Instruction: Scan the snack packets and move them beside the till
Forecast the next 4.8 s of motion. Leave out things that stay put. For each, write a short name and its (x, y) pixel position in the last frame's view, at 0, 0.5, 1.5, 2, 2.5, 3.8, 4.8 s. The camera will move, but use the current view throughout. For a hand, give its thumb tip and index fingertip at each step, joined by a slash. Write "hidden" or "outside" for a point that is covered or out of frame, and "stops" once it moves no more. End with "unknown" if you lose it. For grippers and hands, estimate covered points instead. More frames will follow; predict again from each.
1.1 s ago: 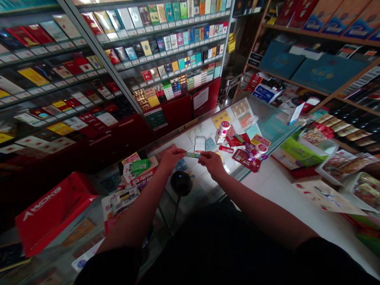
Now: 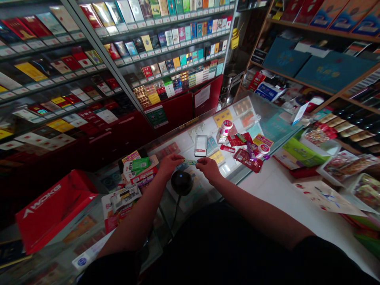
green chewing gum pack: (190, 162) (189, 161) (156, 179) (161, 184) (166, 189) stops
left hand: (185, 160)/(183, 159) (185, 159)/(181, 158) (155, 182)/(150, 182) unknown
right hand: (196, 165)/(197, 162) (195, 163)/(196, 161) (222, 181)/(223, 177) (239, 195)/(239, 192) (247, 190)/(246, 188) (266, 151)/(264, 142) unknown

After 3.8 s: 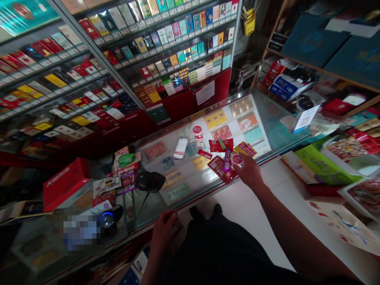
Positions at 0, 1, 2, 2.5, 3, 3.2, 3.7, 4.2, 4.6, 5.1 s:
red gum bottle with white lid: (237, 160) hidden (148, 166) (147, 164) (148, 164) (149, 164) (150, 167) (143, 162) (129, 160) (114, 166)
left hand: (176, 212)/(174, 212) (177, 191)/(178, 177) (139, 172)/(147, 163) (133, 162)/(145, 158) (135, 158)/(146, 157) (137, 157)/(148, 157) (139, 162)/(148, 161) (132, 159)/(142, 157) (134, 166)/(135, 153) (121, 169)/(121, 166)

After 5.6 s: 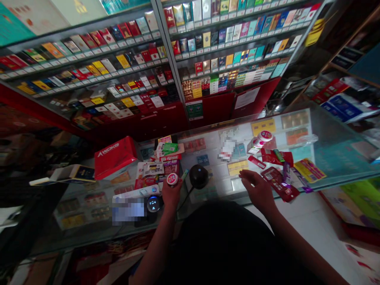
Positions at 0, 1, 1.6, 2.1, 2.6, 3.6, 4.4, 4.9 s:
long purple candy stick pack: (286, 173) (286, 173) (289, 167) (284, 180) (282, 196) (251, 180) (236, 167) (224, 164)
left hand: (181, 180)/(174, 179) (182, 194)/(173, 190) (205, 202)/(199, 201) (254, 205)/(250, 200) (288, 209)/(287, 199) (240, 177)/(234, 173) (224, 161)/(220, 157) (213, 158)/(211, 152)
right hand: (243, 179)/(242, 173) (278, 183)/(275, 180) (284, 167)/(293, 167) (287, 171)/(285, 167) (290, 188)/(284, 178) (272, 184)/(272, 180) (255, 172)/(257, 167) (241, 169)/(244, 165)

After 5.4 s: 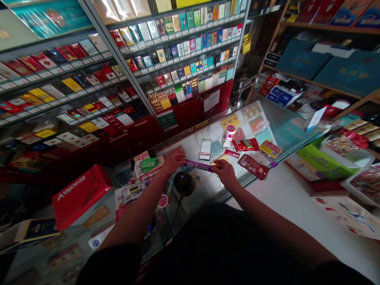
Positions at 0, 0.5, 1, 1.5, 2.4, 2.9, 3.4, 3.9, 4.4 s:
long purple candy stick pack: (199, 165) (198, 167) (198, 166) (196, 168) (146, 187) (120, 196) stops
right hand: (212, 168)/(214, 163) (210, 170)/(212, 165) (211, 166)/(212, 163) (208, 166)/(211, 163) (212, 172)/(215, 169) (215, 173)/(217, 172) (226, 160)/(226, 158) (228, 134)/(231, 122) (229, 139)/(230, 130)

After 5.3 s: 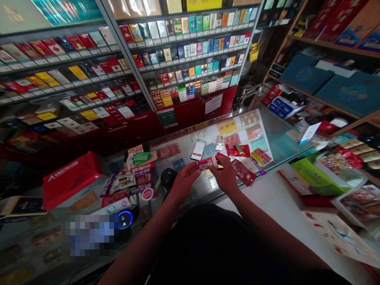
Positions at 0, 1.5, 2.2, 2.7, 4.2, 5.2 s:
red gum bottle with white lid: (207, 164) (184, 163) (182, 163) (180, 159) (145, 166) hidden
left hand: (202, 170)/(202, 163) (175, 158)/(178, 159) (173, 159)/(177, 161) (175, 165)/(174, 155) (141, 173)/(134, 166) unknown
right hand: (211, 165)/(213, 156) (188, 172)/(188, 163) (185, 174)/(188, 163) (182, 174)/(184, 160) (162, 191)/(157, 180) (178, 189)/(177, 184)

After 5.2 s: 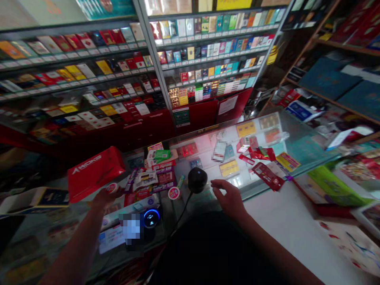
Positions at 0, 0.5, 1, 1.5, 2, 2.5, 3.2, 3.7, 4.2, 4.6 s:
small white candy box: (243, 145) (243, 145) (243, 145) (243, 145) (243, 141) (245, 136) (229, 146) (214, 149) (210, 151) (209, 150)
right hand: (215, 188)/(212, 183) (230, 185)/(227, 181) (253, 165)/(252, 159) (251, 153)/(252, 148) (247, 145)/(244, 135) (249, 140)/(247, 130) (231, 153)/(228, 139) (214, 154)/(214, 143) (209, 154)/(210, 145) (207, 154)/(209, 145)

